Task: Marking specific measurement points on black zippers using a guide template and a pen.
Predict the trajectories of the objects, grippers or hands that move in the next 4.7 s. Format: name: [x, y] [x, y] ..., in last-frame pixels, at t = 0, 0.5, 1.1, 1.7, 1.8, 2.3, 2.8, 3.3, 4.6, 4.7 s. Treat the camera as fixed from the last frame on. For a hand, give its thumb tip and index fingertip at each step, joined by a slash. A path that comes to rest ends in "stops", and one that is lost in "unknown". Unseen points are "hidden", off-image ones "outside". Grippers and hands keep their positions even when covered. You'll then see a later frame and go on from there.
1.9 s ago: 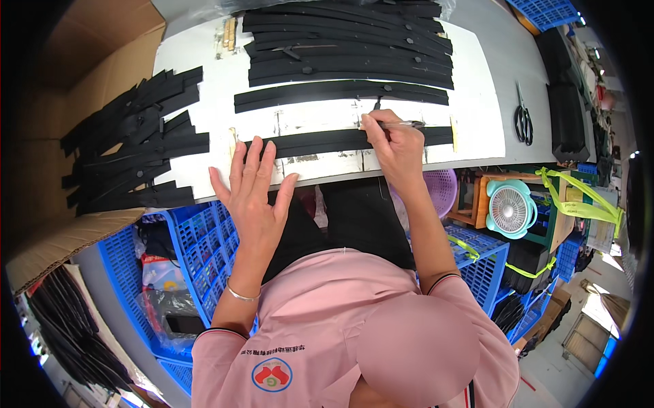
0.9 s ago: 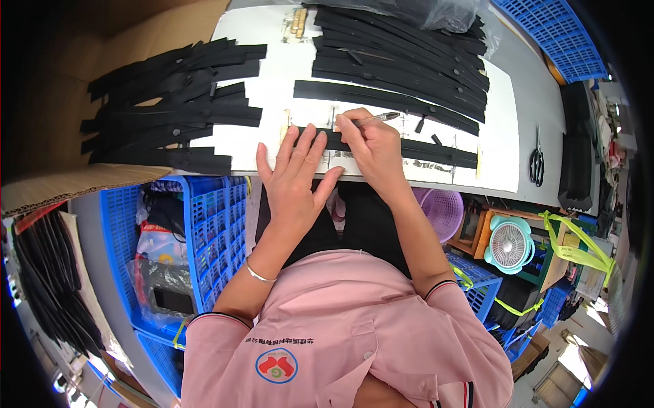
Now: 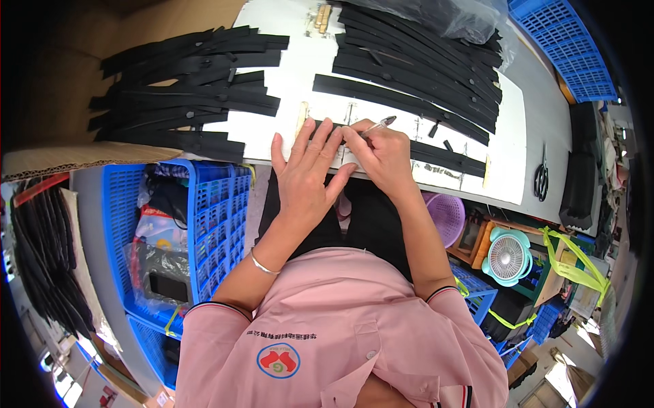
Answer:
marking pen: [376, 126] [427, 173] [440, 193] [451, 207] [457, 211] [456, 204] [410, 135] [393, 128] [453, 144] [452, 143]
black zipper: [413, 150] [404, 116] [411, 104] stops
black zipper: hidden hidden [217, 101] [399, 145] stops
left hand: [348, 167]/[338, 133] [356, 133]/[349, 98] [256, 108]/[258, 97] [380, 175]/[388, 137] [368, 173]/[373, 134] [346, 170]/[334, 129] [354, 173]/[341, 129] unknown
right hand: [348, 133]/[349, 134] [419, 147]/[423, 127] [433, 162]/[440, 142] [444, 186]/[465, 170] [453, 188]/[471, 172] [443, 159]/[447, 147] [369, 122]/[364, 116] [355, 122]/[357, 120] [426, 131]/[422, 134] [425, 130]/[421, 134]

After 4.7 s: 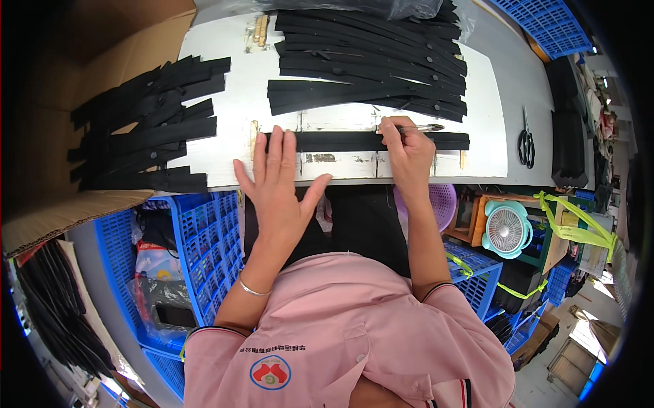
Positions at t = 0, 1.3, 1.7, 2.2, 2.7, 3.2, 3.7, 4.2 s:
marking pen: [417, 129] [437, 147] [468, 153] [459, 143] [451, 137] [454, 139] [480, 153] [481, 148]
black zipper: [365, 141] [365, 141] [365, 141] [365, 141] [365, 141] [365, 141] [358, 130] [370, 96]
left hand: [323, 177]/[287, 135] [357, 181]/[357, 141] [357, 178]/[353, 141] [420, 153]/[422, 142] [418, 150]/[421, 142] [420, 150]/[422, 142] [395, 146]/[417, 124] [292, 132]/[317, 99]
right hand: [385, 121]/[382, 125] [401, 142]/[394, 148] [444, 138]/[438, 138] [437, 136]/[432, 135] [432, 130]/[429, 131] [432, 138]/[429, 143] [452, 143]/[446, 147] [453, 136]/[446, 138]

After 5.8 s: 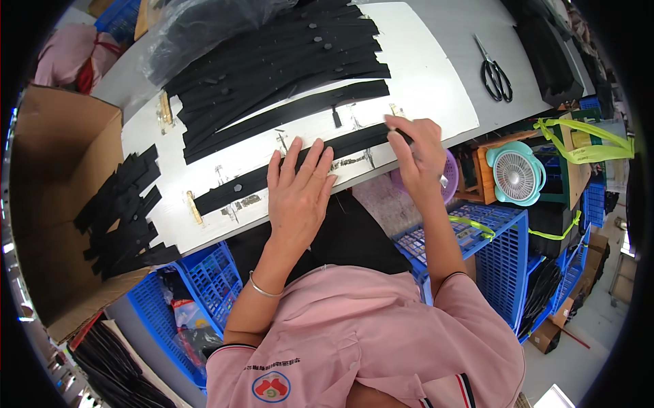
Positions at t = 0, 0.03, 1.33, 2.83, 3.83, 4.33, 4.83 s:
marking pen: [441, 178] [439, 163] [411, 122] [333, 139] [345, 135] [261, 141] [248, 153]
left hand: [329, 177]/[330, 151] [329, 177]/[330, 151] [324, 185]/[316, 157] [301, 194]/[288, 169] [260, 216]/[230, 191] [260, 212]/[234, 192] [256, 209]/[234, 189]
right hand: [392, 137]/[391, 120] [389, 133]/[388, 119] [374, 130]/[374, 139] [300, 157]/[306, 157] [309, 145]/[311, 150] [230, 167]/[234, 167] [228, 172]/[236, 174]

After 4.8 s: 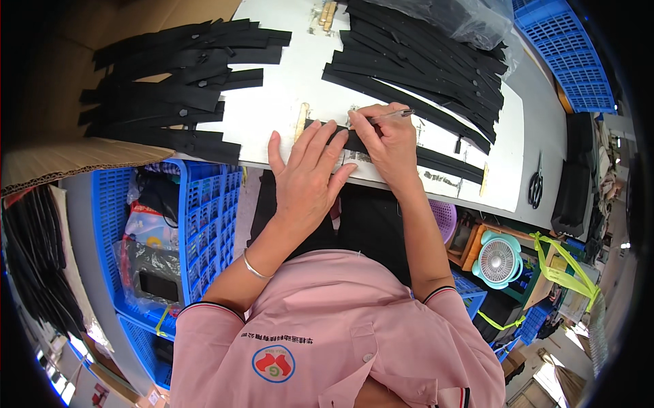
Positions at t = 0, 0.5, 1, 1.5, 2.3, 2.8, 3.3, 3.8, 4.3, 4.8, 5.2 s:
marking pen: [384, 116] [384, 136] [415, 190] [420, 160] [442, 188] [440, 214] [462, 213] [409, 139] [390, 134] [381, 142] [458, 154]
black zipper: [409, 153] [409, 153] [397, 151] [405, 115] [407, 120] stops
black zipper: hidden hidden hidden hidden [281, 130] [386, 146] [398, 151] [405, 152] stops
left hand: [348, 167]/[343, 135] [346, 167]/[337, 137] [333, 174]/[323, 133] [267, 97]/[241, 71] [323, 134]/[324, 120] [370, 174]/[381, 148] [329, 171]/[328, 136] [339, 172]/[332, 136] [344, 172]/[334, 137] [344, 172]/[336, 138] [338, 171]/[331, 136]
right hand: [352, 117]/[354, 123] [346, 139]/[351, 141] [372, 159]/[372, 148] [417, 138]/[418, 116] [438, 163]/[450, 145] [431, 189]/[449, 174] [465, 187]/[473, 177] [364, 127]/[359, 123] [353, 126]/[353, 125] [349, 141]/[350, 142] [429, 138]/[422, 142]

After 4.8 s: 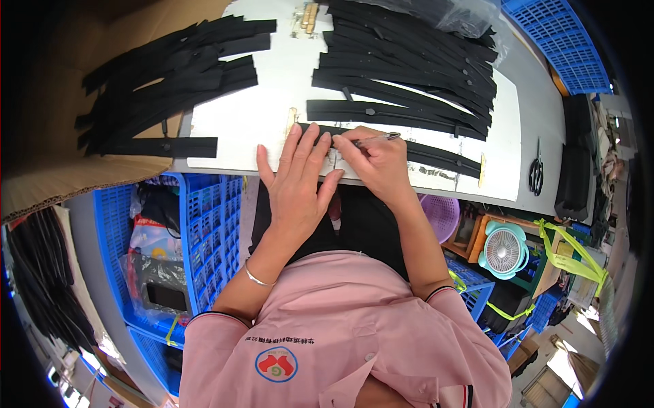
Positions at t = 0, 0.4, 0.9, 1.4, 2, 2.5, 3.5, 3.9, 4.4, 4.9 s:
marking pen: [373, 140] [453, 146] [444, 142] [438, 148] [492, 164] [479, 159] [478, 169] [499, 178] [498, 176] [491, 177]
black zipper: [401, 115] [401, 115] [401, 115] [401, 115] [401, 115] [401, 115] [401, 115] [404, 80] [409, 95] [409, 95]
black zipper: [404, 150] [404, 150] [404, 150] [404, 150] [404, 150] [404, 150] [404, 150] [400, 92] [401, 111] [401, 111]
left hand: [338, 173]/[327, 140] [332, 172]/[322, 139] [375, 173]/[380, 146] [393, 156]/[394, 150] [387, 155]/[390, 149] [446, 168]/[448, 159] [439, 169]/[448, 150] [443, 117]/[446, 80] [294, 101]/[308, 82] [273, 90]/[270, 86]
right hand: [340, 142]/[342, 142] [422, 132]/[415, 136] [412, 132]/[410, 137] [406, 144]/[406, 152] [465, 148]/[455, 154] [458, 146]/[453, 150] [457, 161]/[453, 167] [476, 163]/[469, 163] [474, 159]/[468, 160] [470, 154]/[467, 148]

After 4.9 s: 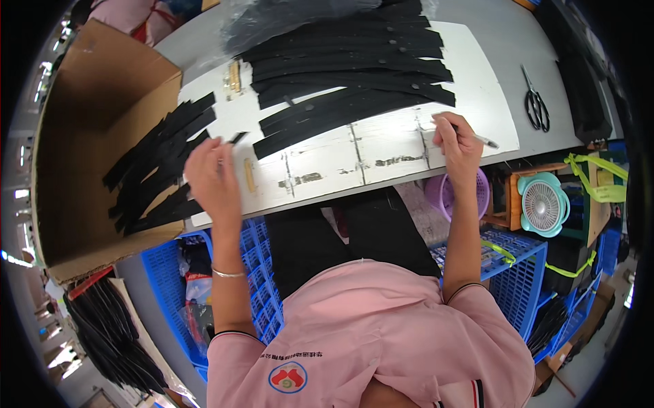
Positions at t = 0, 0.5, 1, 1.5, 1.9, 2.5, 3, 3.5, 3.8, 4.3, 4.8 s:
marking pen: [472, 136] [416, 189] [463, 180] [381, 149] [329, 142] [324, 147] [386, 131] [398, 124] [396, 127] [384, 133] [467, 118]
black zipper: [190, 184] [314, 165] [353, 151] stops
left hand: [230, 150]/[227, 148] [385, 174]/[383, 141] [307, 196]/[278, 168] [311, 196]/[281, 170] [315, 195]/[284, 170] [314, 195]/[284, 170] [313, 196]/[284, 170] [334, 194]/[303, 163] [361, 184]/[348, 159] [355, 182]/[347, 160] [355, 179]/[349, 159]
right hand: [438, 122]/[433, 118] [403, 165]/[399, 146] [454, 153]/[453, 137] [338, 146]/[334, 137] [296, 153]/[301, 151] [295, 166]/[303, 166] [344, 139]/[345, 142] [363, 129]/[366, 131] [363, 129]/[367, 132] [360, 145]/[363, 147] [435, 117]/[430, 123]

